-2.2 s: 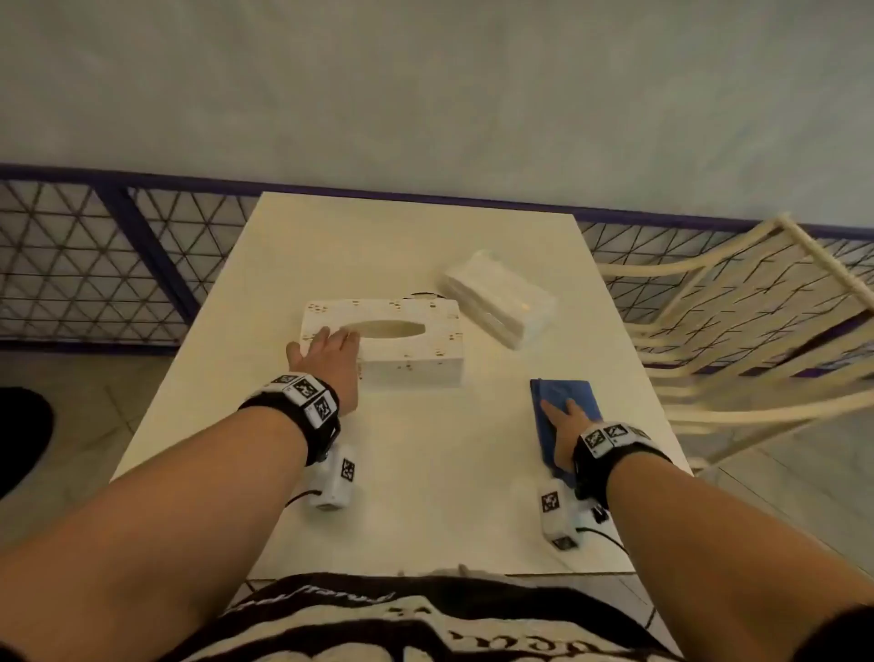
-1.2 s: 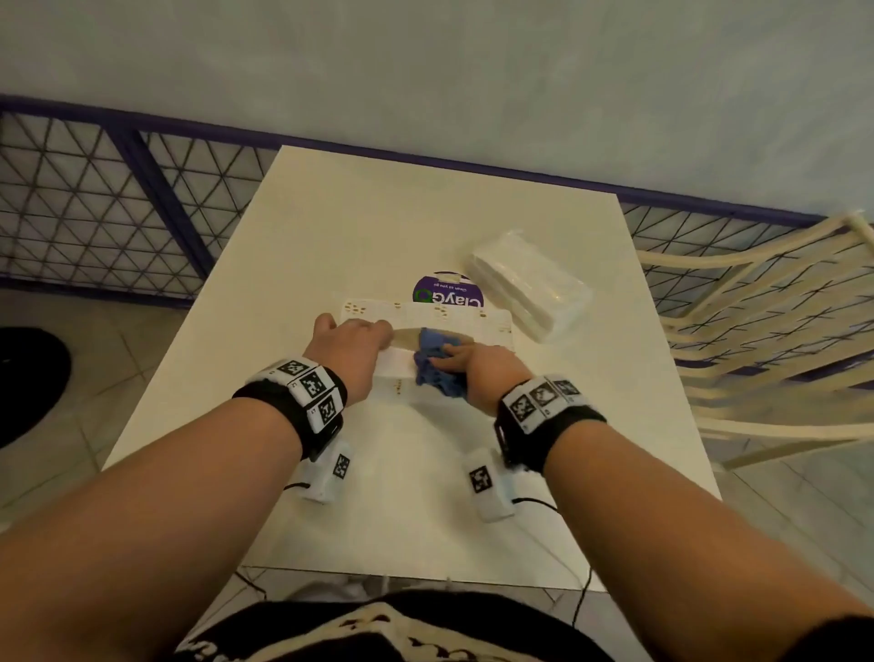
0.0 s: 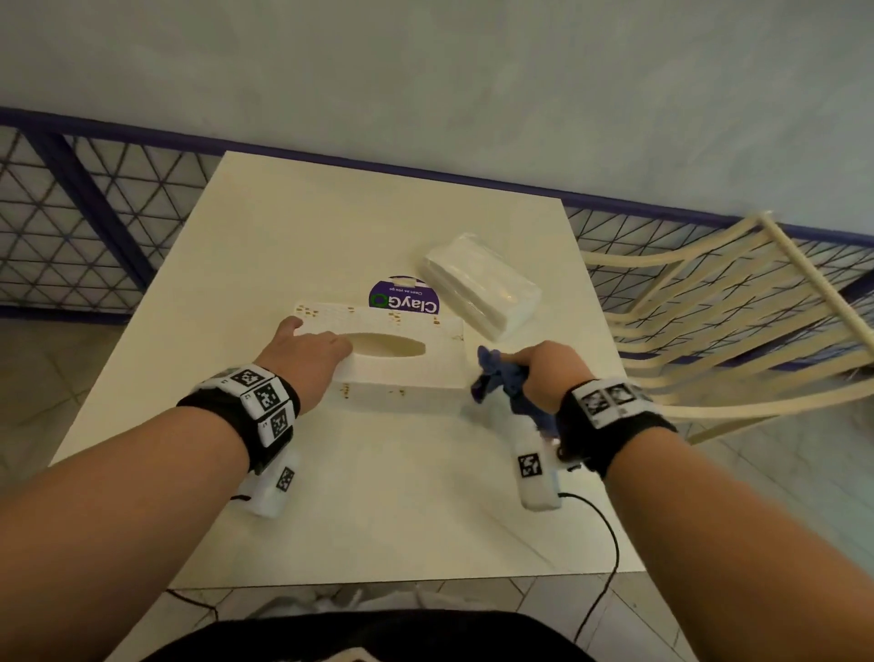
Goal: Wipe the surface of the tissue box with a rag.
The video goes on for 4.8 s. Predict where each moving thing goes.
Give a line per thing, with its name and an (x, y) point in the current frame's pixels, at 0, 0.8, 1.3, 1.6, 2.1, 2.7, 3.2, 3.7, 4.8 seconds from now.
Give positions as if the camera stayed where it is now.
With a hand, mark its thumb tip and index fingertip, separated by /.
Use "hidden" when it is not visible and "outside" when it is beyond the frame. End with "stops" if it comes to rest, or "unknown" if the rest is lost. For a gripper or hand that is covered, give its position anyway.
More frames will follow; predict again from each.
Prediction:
white tissue box cover: (380, 352) (349, 345) (352, 348) (364, 365) (389, 375) (385, 356) (386, 353) (383, 355) (372, 408)
blue rag: (505, 382) (422, 354) (409, 374) (494, 331) (429, 365) (397, 392) (402, 367) (400, 371) (457, 358)
left hand: (303, 362)/(347, 346) (416, 430)/(397, 369) (378, 421)/(395, 375) (414, 400)/(395, 370) (367, 444)/(367, 373) (367, 433)/(360, 376) (370, 441)/(362, 386) (369, 444)/(362, 379) (373, 458)/(360, 362)
right hand: (513, 386)/(504, 376) (409, 386)/(420, 347) (400, 400)/(406, 386) (508, 325)/(504, 328) (434, 350)/(424, 336) (382, 437)/(404, 376) (380, 410)/(413, 354) (378, 414)/(410, 359) (467, 357)/(462, 335)

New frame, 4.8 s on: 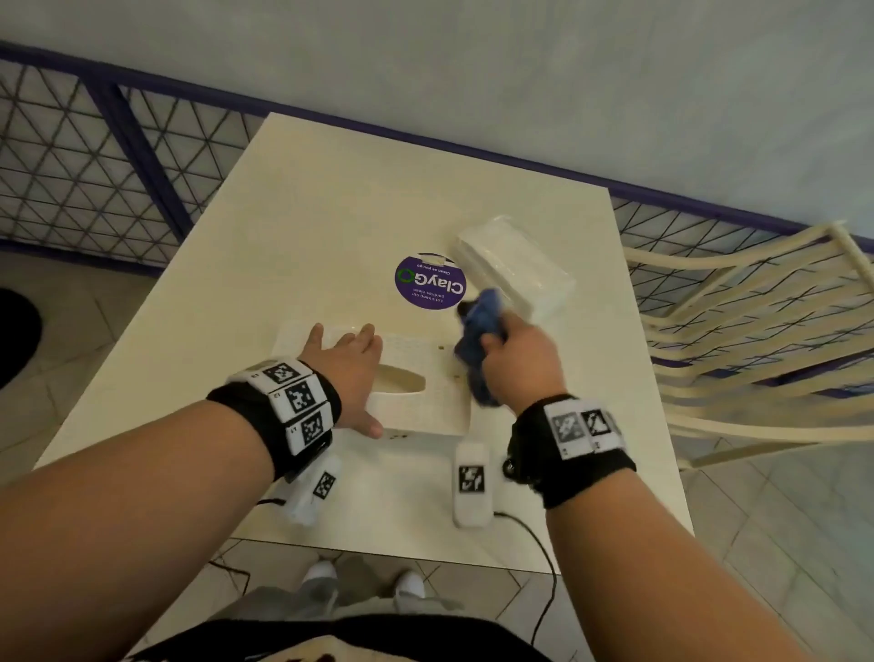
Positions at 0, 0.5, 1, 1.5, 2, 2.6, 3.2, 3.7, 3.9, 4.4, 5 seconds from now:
white tissue box cover: (386, 382) (383, 381) (383, 381) (375, 375) (378, 376) (387, 371) (426, 355) (441, 302) (449, 311) (446, 314) (437, 317)
blue rag: (478, 341) (447, 364) (446, 369) (421, 354) (432, 355) (543, 393) (546, 390) (483, 306) (506, 277) (515, 269) (511, 280)
left hand: (381, 431)/(379, 335) (385, 424)/(378, 334) (384, 427)/(379, 335) (386, 423)/(376, 331) (387, 420)/(378, 333) (336, 380)/(366, 362) (401, 356)/(431, 333) (433, 292)/(447, 263) (436, 299)/(451, 267) (435, 301)/(454, 268) (424, 313)/(447, 276)
right hand: (488, 341)/(486, 318) (441, 398)/(446, 350) (437, 391)/(444, 347) (420, 376)/(412, 335) (427, 387)/(424, 342) (564, 376)/(564, 375) (571, 386)/(562, 371) (472, 304)/(511, 254) (505, 265)/(543, 234) (515, 250)/(552, 223) (513, 254)/(554, 239)

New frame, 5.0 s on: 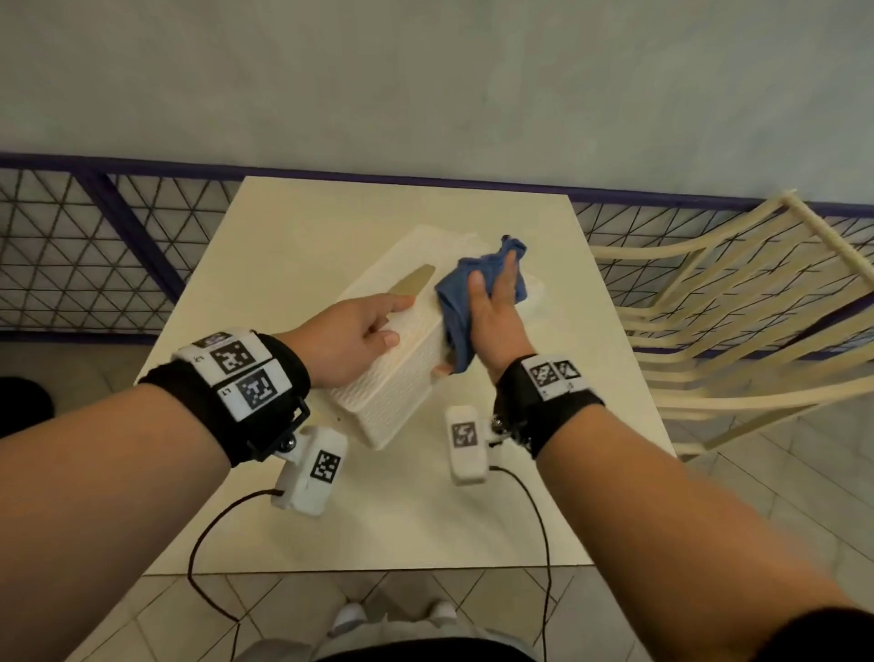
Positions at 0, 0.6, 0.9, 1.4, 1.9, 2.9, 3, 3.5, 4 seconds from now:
white tissue box cover: (408, 332) (352, 311) (331, 291) (383, 287) (364, 283) (402, 320) (398, 322) (373, 285) (385, 293)
blue rag: (472, 289) (431, 356) (416, 339) (426, 261) (418, 247) (469, 333) (454, 340) (451, 291) (450, 259)
left hand: (395, 330)/(412, 294) (384, 386)/(410, 302) (394, 351)/(389, 267) (377, 314)/(377, 243) (411, 301)/(387, 250) (386, 368)/(383, 278) (388, 381)/(395, 292) (332, 326)/(330, 255) (365, 344)/(340, 268)
right hand: (467, 265)/(506, 247) (431, 313)/(450, 321) (438, 302)/(438, 309) (439, 238)/(428, 222) (379, 284)/(391, 225) (454, 286)/(482, 314) (445, 297)/(468, 316) (465, 245)/(452, 244) (443, 248)/(455, 222)

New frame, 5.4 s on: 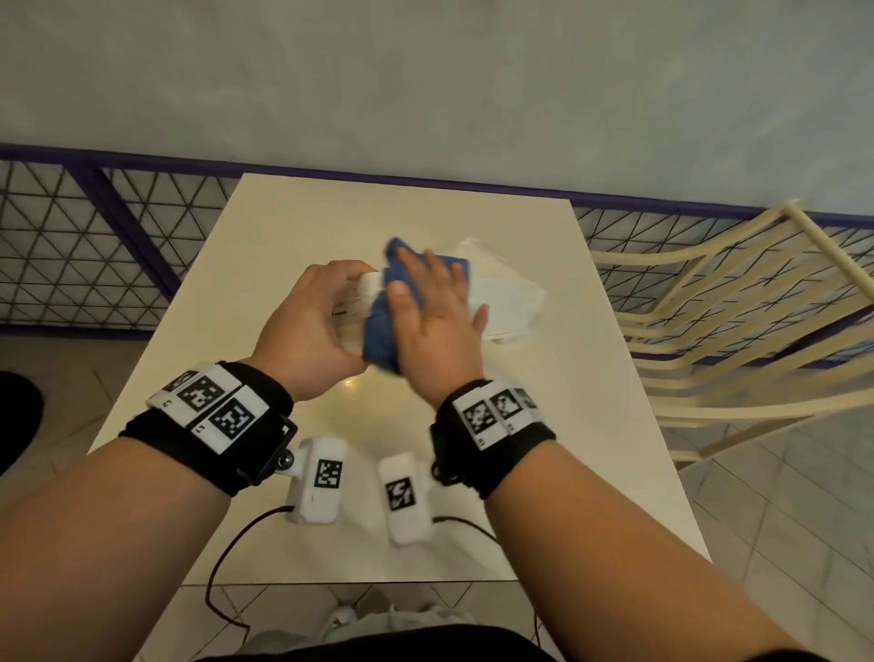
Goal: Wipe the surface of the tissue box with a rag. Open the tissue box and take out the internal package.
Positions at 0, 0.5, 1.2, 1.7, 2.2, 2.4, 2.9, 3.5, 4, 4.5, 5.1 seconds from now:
white tissue box cover: (369, 311) (405, 322) (397, 339) (388, 298) (392, 298) (355, 299) (347, 300) (397, 315) (329, 371) (354, 356) (343, 352)
blue rag: (403, 298) (517, 322) (473, 338) (502, 313) (454, 279) (401, 272) (385, 270) (478, 325) (509, 426) (529, 423) hidden
left hand: (380, 354)/(374, 276) (342, 359)/(344, 280) (365, 383)/(387, 272) (372, 335)/(351, 272) (375, 342)/(355, 278) (376, 326)/(360, 282) (376, 328)/(354, 282) (370, 359)/(353, 290) (374, 414)/(390, 363) (386, 418)/(413, 364) (359, 456)/(364, 440)
right hand: (396, 282)/(402, 244) (514, 298)/(518, 313) (482, 315)/(486, 334) (533, 282)/(523, 281) (460, 239)/(455, 233) (375, 277)/(401, 240) (365, 276)/(383, 238) (472, 289)/(480, 282) (511, 409)/(504, 369) (519, 448)/(518, 398) (358, 398)/(356, 301)

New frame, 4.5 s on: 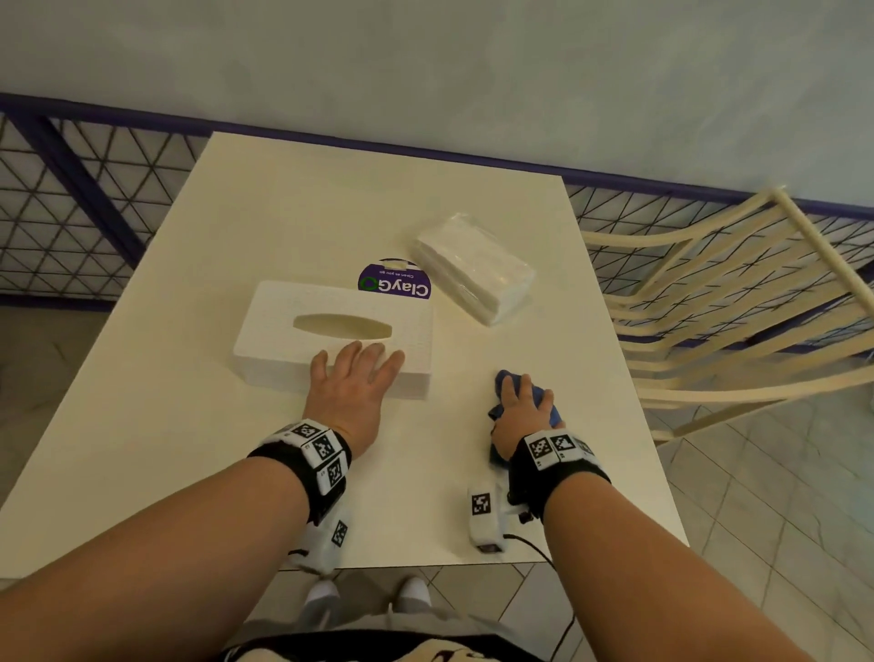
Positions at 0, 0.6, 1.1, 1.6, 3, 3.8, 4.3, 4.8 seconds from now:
white tissue box cover: (336, 336) (324, 331) (328, 338) (332, 346) hidden (299, 256) stops
clear plastic tissue package: (474, 268) (474, 268) (474, 268) (474, 268) (474, 268) hidden hidden (192, 394)
left hand: (370, 400)/(398, 345) (341, 440)/(347, 423) (338, 443)/(349, 410) (338, 465)/(354, 429) unknown
right hand: (505, 431)/(505, 380) (341, 381)/(338, 277) (359, 388)/(326, 283) (362, 395)/(330, 291) unknown

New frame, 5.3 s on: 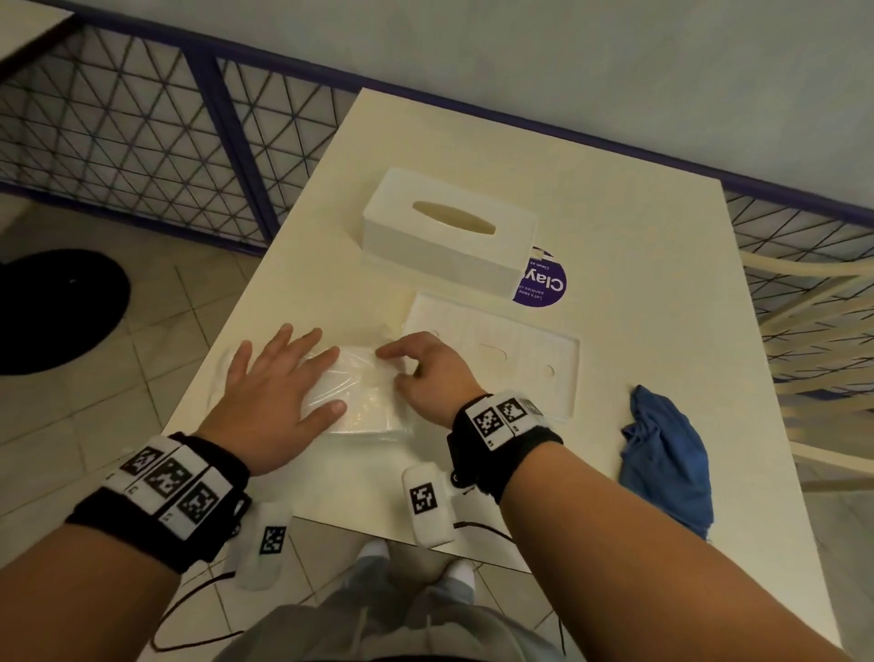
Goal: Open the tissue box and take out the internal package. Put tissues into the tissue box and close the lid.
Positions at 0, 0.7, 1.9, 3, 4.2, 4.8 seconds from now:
clear plastic tissue package: (328, 389) (318, 395) (305, 400) (273, 383) stops
stack of white tissues: hidden hidden hidden (526, 380) (507, 422) (530, 353)
left hand: (347, 404)/(341, 345) (348, 402)/(338, 342) (319, 401)/(312, 365) (382, 290)/(454, 321) (449, 427)/(442, 384) (480, 331)/(464, 334)
right hand: (403, 378)/(377, 353) (430, 401)/(426, 389) (379, 383)/(391, 371) (606, 366)/(617, 339) (554, 459)/(577, 436) (581, 367)/(581, 363)

